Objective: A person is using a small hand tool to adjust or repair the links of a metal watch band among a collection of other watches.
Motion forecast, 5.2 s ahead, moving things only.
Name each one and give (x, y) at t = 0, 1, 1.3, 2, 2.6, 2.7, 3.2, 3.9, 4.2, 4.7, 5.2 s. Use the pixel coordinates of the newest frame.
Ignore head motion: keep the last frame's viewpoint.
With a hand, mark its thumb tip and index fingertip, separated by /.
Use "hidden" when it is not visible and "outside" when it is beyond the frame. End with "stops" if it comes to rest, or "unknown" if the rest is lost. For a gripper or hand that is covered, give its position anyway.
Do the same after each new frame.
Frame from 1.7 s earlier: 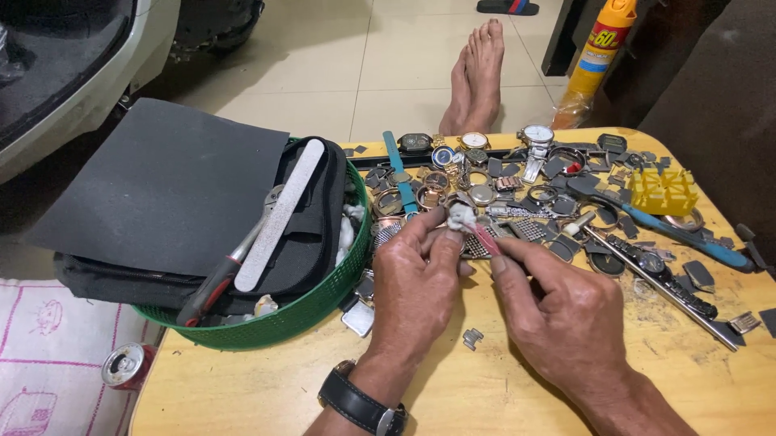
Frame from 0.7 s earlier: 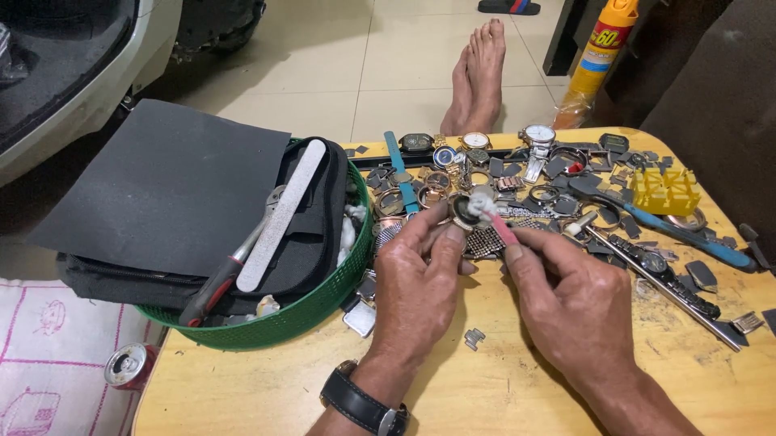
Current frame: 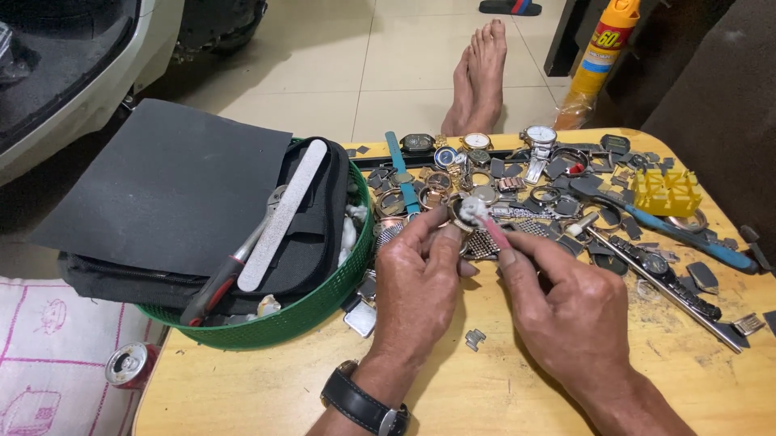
gold metal-band watch with black dial: (463, 213) (460, 216) (457, 216) (465, 222) (478, 220) (474, 215) (461, 210) (463, 214) (465, 214) (466, 214) (472, 216)
left hand: (455, 238)/(446, 208) (475, 240)/(463, 203) (463, 232)/(455, 202) (474, 240)/(463, 213) (471, 248)/(460, 211) (468, 243)/(456, 208) (458, 247)/(445, 206) (462, 244)/(456, 214) stops
right hand: (509, 260)/(508, 235) (499, 271)/(496, 239) (514, 266)/(513, 241) (506, 267)/(503, 241) (514, 255)/(510, 231) (503, 266)/(500, 241) (500, 271)/(496, 246) (502, 269)/(497, 240) (516, 255)/(515, 235) (502, 263)/(501, 237) (503, 265)/(501, 239)

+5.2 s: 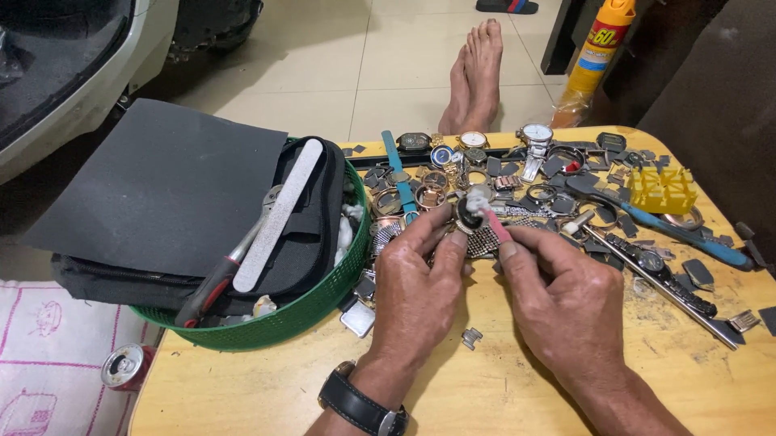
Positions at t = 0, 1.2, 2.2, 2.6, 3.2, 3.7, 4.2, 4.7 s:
pink tool with cotton tip: (495, 223) (485, 229) (498, 225) (500, 220) (501, 226) (482, 237) (497, 225) (495, 223)
right hand: (499, 263)/(498, 237) (499, 258)/(497, 232) (515, 255)/(515, 234) (513, 254)/(514, 234) (518, 261)/(521, 238) (501, 271)/(497, 244) (513, 254)/(512, 235) (508, 249)/(507, 230)

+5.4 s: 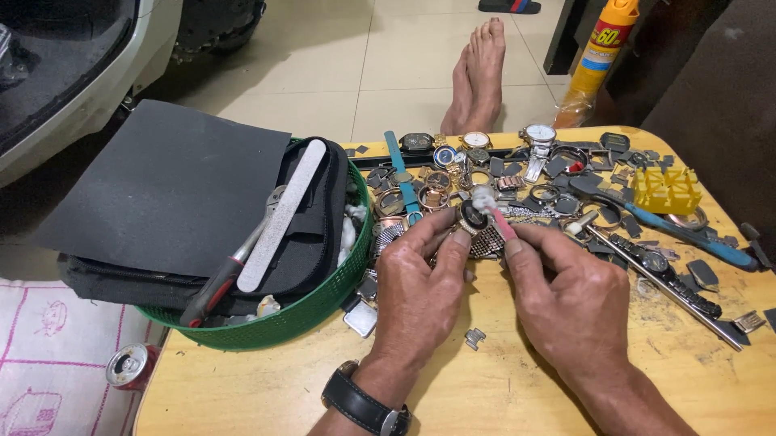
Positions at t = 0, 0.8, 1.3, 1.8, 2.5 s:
pink tool with cotton tip: (500, 220) (513, 217) (495, 224) (490, 235) (497, 235)
right hand: (514, 247)/(513, 228) (525, 250)/(529, 228) (509, 252)/(507, 230) (508, 270)/(505, 243) (514, 268)/(513, 244)

